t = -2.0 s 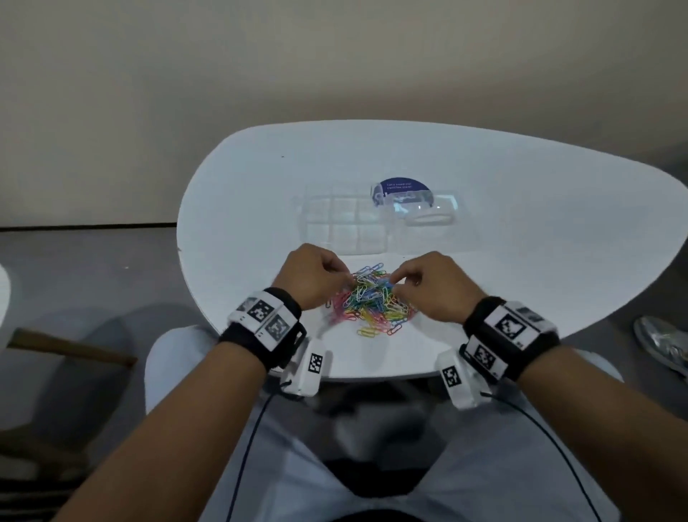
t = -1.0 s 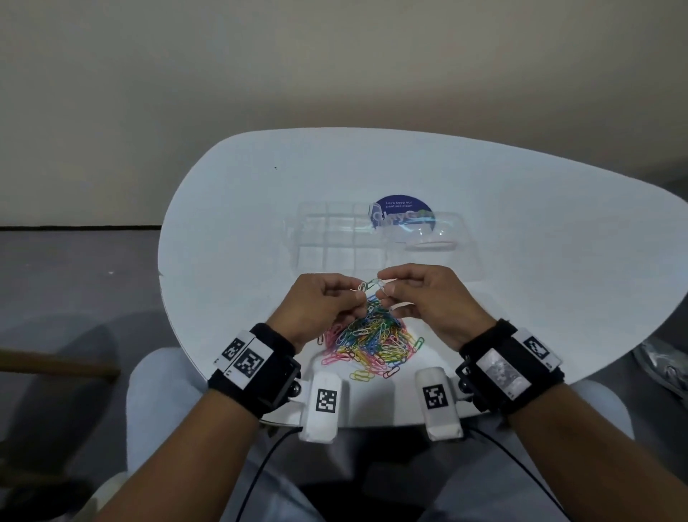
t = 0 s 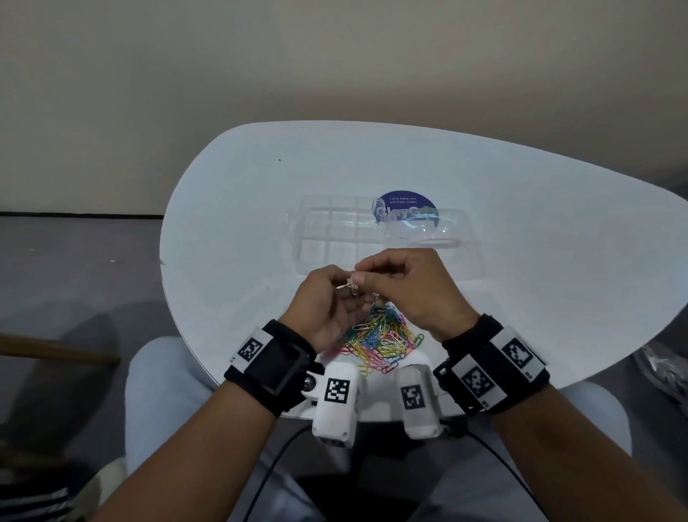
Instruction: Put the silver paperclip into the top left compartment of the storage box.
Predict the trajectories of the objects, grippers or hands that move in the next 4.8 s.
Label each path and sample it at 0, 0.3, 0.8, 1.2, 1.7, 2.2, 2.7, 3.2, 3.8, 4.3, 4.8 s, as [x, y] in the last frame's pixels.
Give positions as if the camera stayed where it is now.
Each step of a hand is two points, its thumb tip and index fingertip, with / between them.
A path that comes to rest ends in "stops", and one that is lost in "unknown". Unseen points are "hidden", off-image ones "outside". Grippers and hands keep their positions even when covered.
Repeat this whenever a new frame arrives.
small bunch of silver paperclips: [350, 286] [323, 297] hidden hidden hidden [377, 280] [386, 291] [370, 288] [376, 286] [344, 289] hidden
left hand: [352, 279]/[371, 279] [327, 278]/[341, 281] [353, 310]/[351, 314] [354, 317]/[353, 322] [340, 298]/[338, 308] [348, 292]/[341, 302] [352, 287]/[347, 302] [359, 285]/[351, 303] [359, 282]/[359, 295] [349, 275]/[374, 270] [326, 217]/[321, 234]
right hand: [358, 276]/[358, 270] [376, 293]/[373, 292] [371, 317]/[370, 320] [368, 292]/[361, 290] [367, 287]/[369, 296] [378, 287]/[381, 287] [385, 287]/[385, 285] [370, 282]/[368, 280] [375, 279]/[374, 278] [343, 268]/[341, 268] [366, 255]/[364, 260]

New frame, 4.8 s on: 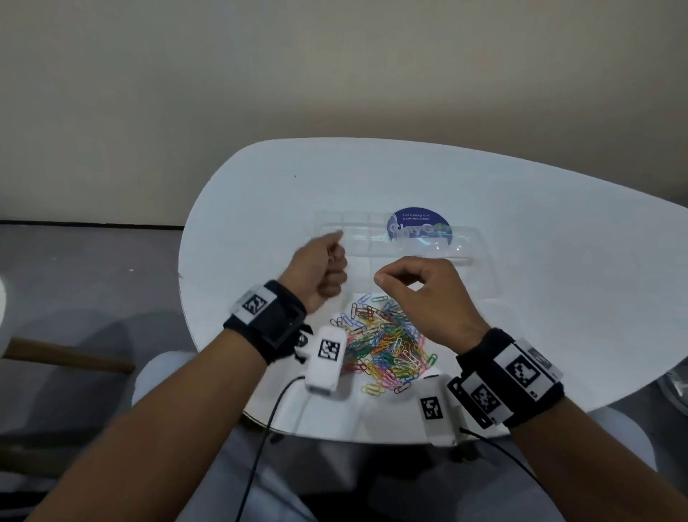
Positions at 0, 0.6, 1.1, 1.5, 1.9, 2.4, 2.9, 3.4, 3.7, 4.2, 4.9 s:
larger bunch of silver paperclips: hidden hidden hidden hidden [424, 335] [405, 336] [390, 309] [357, 309] [344, 320] [326, 336] [325, 330]
left hand: [340, 236]/[335, 253] [314, 184]/[321, 191] [372, 279]/[371, 286] [401, 351]/[394, 355] [383, 349]/[391, 344] [374, 326]/[376, 329] [381, 317]/[388, 318] [362, 294]/[371, 306] [322, 312]/[344, 315] [346, 354]/[337, 347] [337, 326]/[334, 337]
right hand: [379, 275]/[377, 280] [402, 292]/[399, 297] [420, 306]/[417, 309] [412, 361]/[418, 366] [420, 341]/[414, 338] [400, 346]/[395, 340] [387, 321]/[396, 309] [366, 306]/[370, 306] [390, 345]/[373, 343] [403, 337]/[393, 341] [386, 329]/[383, 331]

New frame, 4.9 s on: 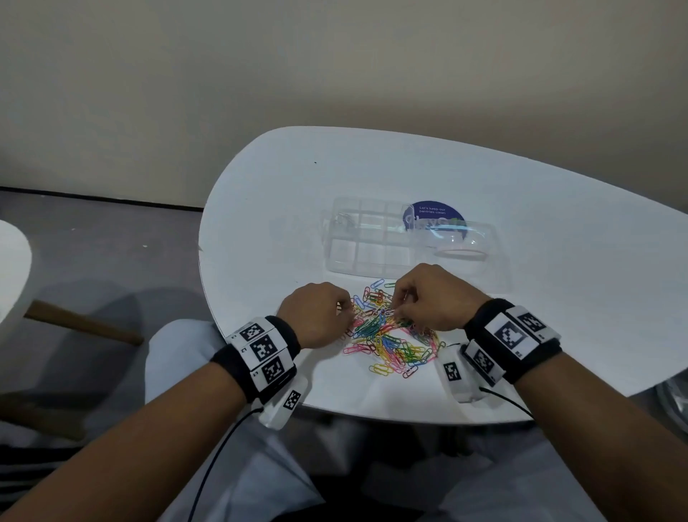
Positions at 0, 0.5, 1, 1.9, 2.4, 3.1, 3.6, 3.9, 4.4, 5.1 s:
larger bunch of silver paperclips: [340, 308] [335, 285] [335, 297] hidden hidden hidden [340, 300] [332, 310] [319, 325] [319, 319]
left hand: [352, 305]/[348, 316] [336, 277]/[336, 286] [348, 274]/[356, 292] [341, 279]/[351, 285] [310, 282]/[325, 293] [337, 307]/[332, 315] [355, 291]/[365, 286] [334, 277]/[322, 299] [337, 340]/[339, 334] [318, 310]/[315, 314]
right hand: [399, 311]/[396, 313] [388, 306]/[381, 311] [380, 287]/[381, 288] [396, 279]/[392, 285] [361, 312]/[356, 313] [382, 306]/[373, 299] [367, 283]/[368, 281] [362, 324]/[354, 328] [364, 335]/[364, 344] [342, 354]/[333, 344]

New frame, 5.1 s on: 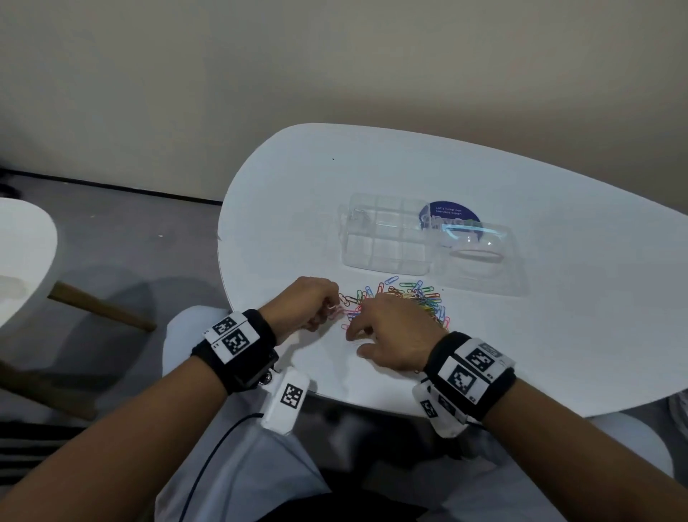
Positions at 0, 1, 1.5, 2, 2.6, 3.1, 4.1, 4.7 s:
left hand: [332, 301]/[330, 305] [367, 329]/[348, 333] [364, 338]/[355, 338] [346, 297]/[343, 304] [402, 291]/[403, 306] [404, 357]/[409, 337] [430, 326]/[434, 328] [424, 275]/[407, 297]
right hand: [354, 345]/[345, 335] [384, 318]/[382, 320] [383, 348]/[380, 351] [380, 345]/[380, 344] [405, 303]/[410, 307] [420, 355]/[416, 360] [455, 328]/[434, 325] [445, 306]/[439, 300]

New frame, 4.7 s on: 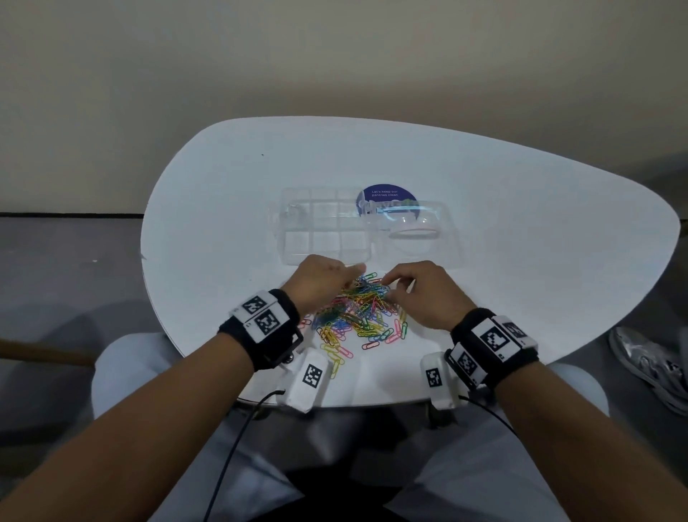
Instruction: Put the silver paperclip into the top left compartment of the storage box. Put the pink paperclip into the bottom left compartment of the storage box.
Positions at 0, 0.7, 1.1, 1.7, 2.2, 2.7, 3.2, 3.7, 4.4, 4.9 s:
left hand: [361, 264]/[347, 289] [356, 294]/[355, 284] [321, 267]/[322, 271] [340, 274]/[335, 276] [347, 266]/[343, 268] [339, 272]/[338, 267] [323, 232]/[335, 255] [285, 170]/[291, 175] [277, 171]/[294, 185] [326, 303]/[325, 297]
right hand: [387, 291]/[381, 287] [388, 291]/[390, 293] [391, 294]/[386, 294] [386, 280]/[375, 278] [362, 266]/[350, 262] [358, 257]/[357, 263] [352, 243]/[352, 245] [375, 215]/[370, 221] [394, 243]/[392, 247] [349, 322]/[346, 302]

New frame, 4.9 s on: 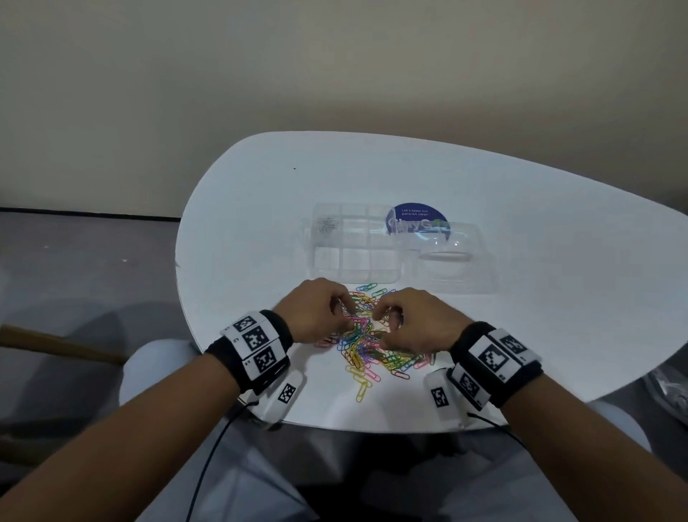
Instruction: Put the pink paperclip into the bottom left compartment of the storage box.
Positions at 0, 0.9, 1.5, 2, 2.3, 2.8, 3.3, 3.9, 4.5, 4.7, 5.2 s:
left hand: [353, 322]/[353, 316] [342, 312]/[341, 317] [361, 281]/[372, 283] [319, 279]/[316, 288] [304, 291]/[309, 300] [308, 335]/[298, 340] [298, 302]/[300, 309] [321, 334]/[300, 339] [318, 331]/[313, 339] [299, 312]/[296, 320] [327, 282]/[317, 297]
right hand: [376, 344]/[374, 323] [367, 310]/[366, 316] [373, 273]/[372, 274] [361, 273]/[359, 276] [358, 319]/[350, 320] [318, 330]/[317, 332] [331, 288]/[327, 285] [334, 318]/[323, 324] [349, 303]/[348, 306] [365, 287]/[358, 287] [351, 289]/[349, 288]

